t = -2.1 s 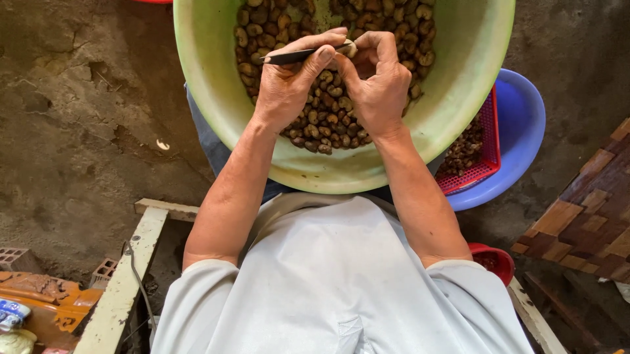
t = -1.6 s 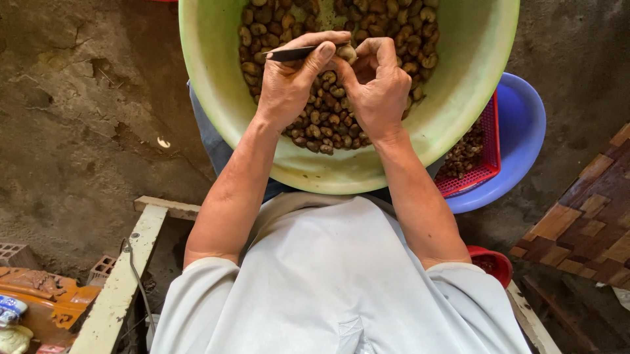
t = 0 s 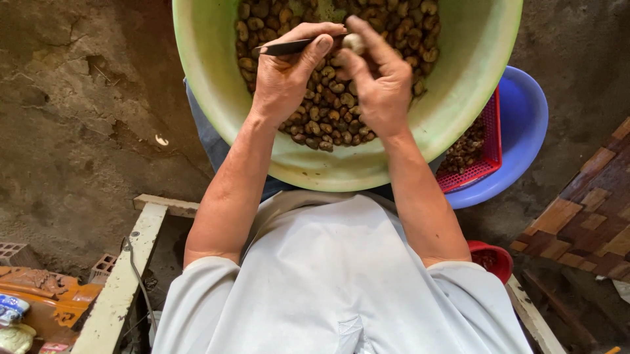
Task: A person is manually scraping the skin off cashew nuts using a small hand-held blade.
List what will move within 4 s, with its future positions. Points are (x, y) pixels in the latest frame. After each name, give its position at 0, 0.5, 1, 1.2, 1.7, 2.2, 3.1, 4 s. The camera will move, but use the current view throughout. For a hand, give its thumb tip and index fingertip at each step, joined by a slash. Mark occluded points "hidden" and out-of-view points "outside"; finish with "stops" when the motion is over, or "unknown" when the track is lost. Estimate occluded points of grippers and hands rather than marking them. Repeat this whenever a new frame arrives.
small black-handled blade: (294, 46) (310, 52) (314, 53) (307, 52) (304, 55) (305, 58) (304, 55) (296, 53)
cashew nut: (353, 43) (521, 119) hidden hidden hidden hidden hidden hidden
cashew nut: hidden hidden hidden hidden (352, 52) (352, 39) (353, 46) (356, 37)
left hand: (329, 40)/(340, 30) (335, 48)/(339, 31) (336, 47)/(339, 32) (330, 42)/(331, 22) (335, 52)/(345, 37) (340, 56)/(352, 44) (339, 55)/(351, 42) (336, 52)/(351, 39)
right hand: (344, 54)/(353, 21) (515, 116)/(520, 106) (423, 85)/(419, 77) (357, 86)/(366, 70) (349, 62)/(350, 44) (347, 56)/(355, 28) (347, 60)/(350, 34) (349, 52)/(353, 30)

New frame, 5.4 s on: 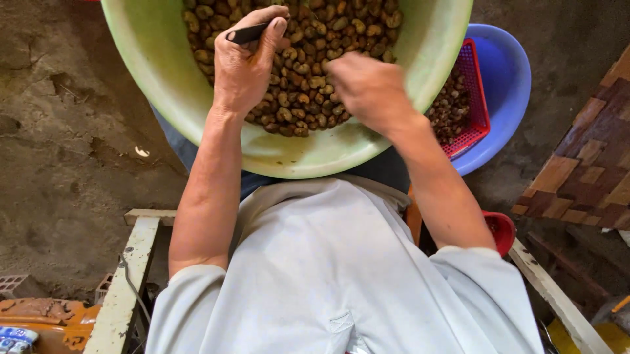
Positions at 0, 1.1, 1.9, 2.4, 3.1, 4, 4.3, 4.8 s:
small black-handled blade: (252, 32) (237, 32) (240, 32) (245, 32) (237, 29) (254, 33) (241, 29) (247, 31)
cashew nut: hidden (298, 13) (298, 16) (298, 18) (362, 15) hidden hidden hidden
left hand: (280, 27)/(285, 12) (276, 24)/(287, 5) (277, 22)/(289, 7) (280, 25)/(292, 13) (271, 20)/(279, 3) (280, 25)/(283, 5) (265, 16)/outside (278, 21)/(288, 4)
right hand: (334, 76)/(326, 68) (294, 29)/outside (292, 35)/(296, 1) (286, 40)/(294, 6) (356, 31)/(358, 1) (336, 68)/(331, 52) (317, 72)/(298, 60) (301, 34)/(294, 25)

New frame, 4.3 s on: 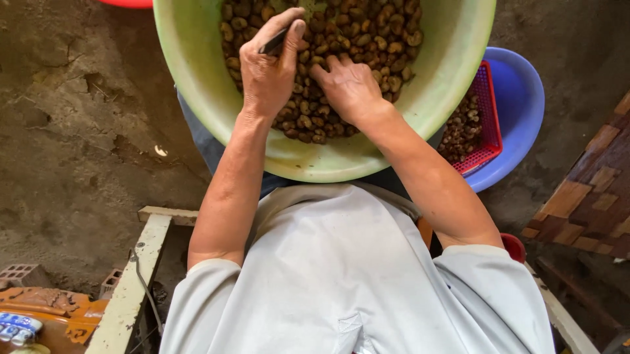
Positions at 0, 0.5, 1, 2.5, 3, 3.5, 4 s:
cashew nut: hidden (328, 39) (331, 28) (326, 39) (330, 33) (398, 22) hidden
left hand: (299, 30)/(301, 11) (311, 35)/(321, 21) (315, 39)/(327, 28) (313, 38)/(321, 25) (314, 40)/(323, 23) (304, 30)/(312, 16) (315, 34)/(320, 20)
right hand: (337, 85)/(320, 73) (328, 49)/(322, 40) (327, 44)/(330, 12) (322, 51)/(327, 15) (336, 38)/(319, 21) (403, 34)/(391, 20) (553, 102)/(552, 90)

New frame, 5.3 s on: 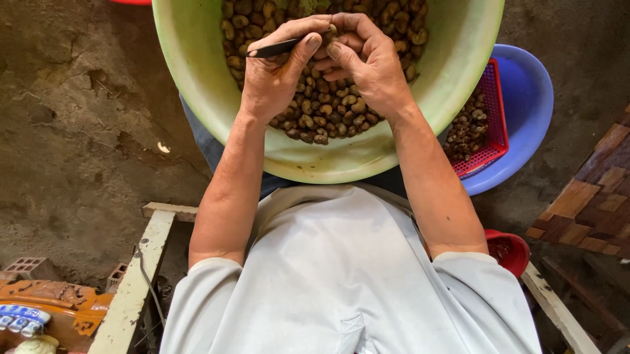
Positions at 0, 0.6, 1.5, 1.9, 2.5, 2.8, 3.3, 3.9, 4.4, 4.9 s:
small black-handled blade: (282, 46) (282, 48) (277, 44) (280, 46) (276, 44) (283, 43) (294, 46) (298, 49) (284, 44) (278, 43)
cashew nut: (330, 34) (331, 31) (334, 31) (330, 34) (344, 36) (537, 73) hidden hidden hidden hidden
right hand: (330, 46)/(328, 24) (336, 40)/(329, 16) (331, 45)/(329, 18) (325, 47)/(329, 17) (342, 50)/(340, 30) (525, 78)/(532, 63) (463, 86)/(448, 70) (347, 89)/(354, 82) (338, 37)/(338, 11) (330, 41)/(338, 20)

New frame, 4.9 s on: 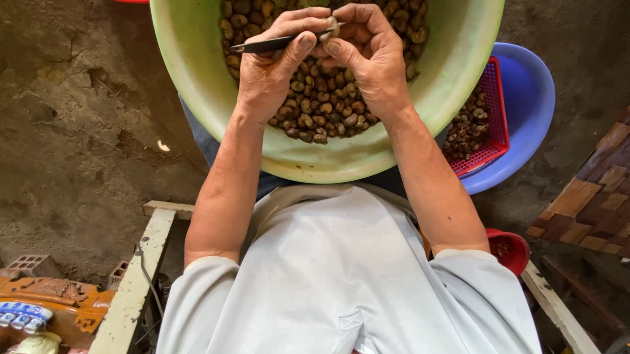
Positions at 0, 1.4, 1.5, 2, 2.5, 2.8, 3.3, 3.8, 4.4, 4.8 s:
small black-handled blade: (277, 43) (274, 46) (274, 45) (275, 47) (278, 44) (279, 42) (301, 49) (301, 50) (285, 48) (281, 46)
cashew nut: (332, 28) (335, 24) (334, 26) (333, 28) (332, 33) (399, 35) (476, 108) hidden hidden hidden
left hand: (311, 38)/(325, 25) (316, 39)/(327, 22) (316, 40)/(326, 25) (317, 42)/(328, 30) (317, 40)/(329, 29) (312, 40)/(320, 29) (326, 51)/(331, 41) (321, 44)/(323, 31) (318, 43)/(330, 28) (318, 42)/(329, 29)
right hand: (329, 41)/(337, 19) (330, 42)/(332, 7) (329, 42)/(331, 9) (326, 46)/(331, 10) (321, 49)/(330, 21) (387, 47)/(398, 20) (514, 106)/(540, 91) (386, 76)/(384, 65) (343, 34)/(335, 17) (328, 49)/(330, 10)

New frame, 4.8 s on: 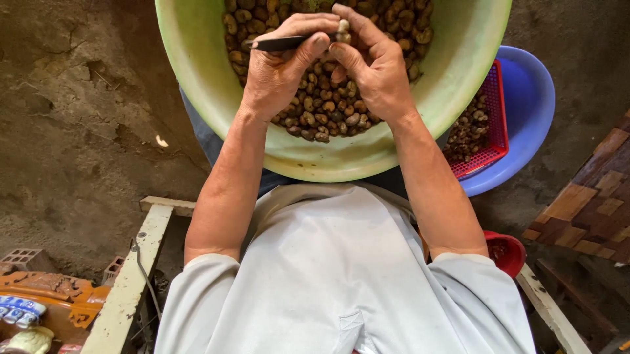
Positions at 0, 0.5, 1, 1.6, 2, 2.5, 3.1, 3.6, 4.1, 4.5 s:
small black-handled blade: (286, 43) (287, 43) (289, 43) (287, 42) (279, 42) (278, 38) (292, 41) (306, 45) (305, 47) (290, 42)
cashew nut: (343, 31) (342, 36) (343, 37) (343, 25) (344, 30) (344, 34) (522, 72) hidden hidden hidden
right hand: (333, 47)/(336, 8) (330, 51)/(339, 14) (330, 54)/(343, 14) (343, 45)/(340, 17) (347, 43)/(339, 27) (353, 40)/(333, 33) (517, 80)/(522, 67) (416, 78)/(419, 60) (361, 69)/(369, 56) (341, 37)/(339, 5)

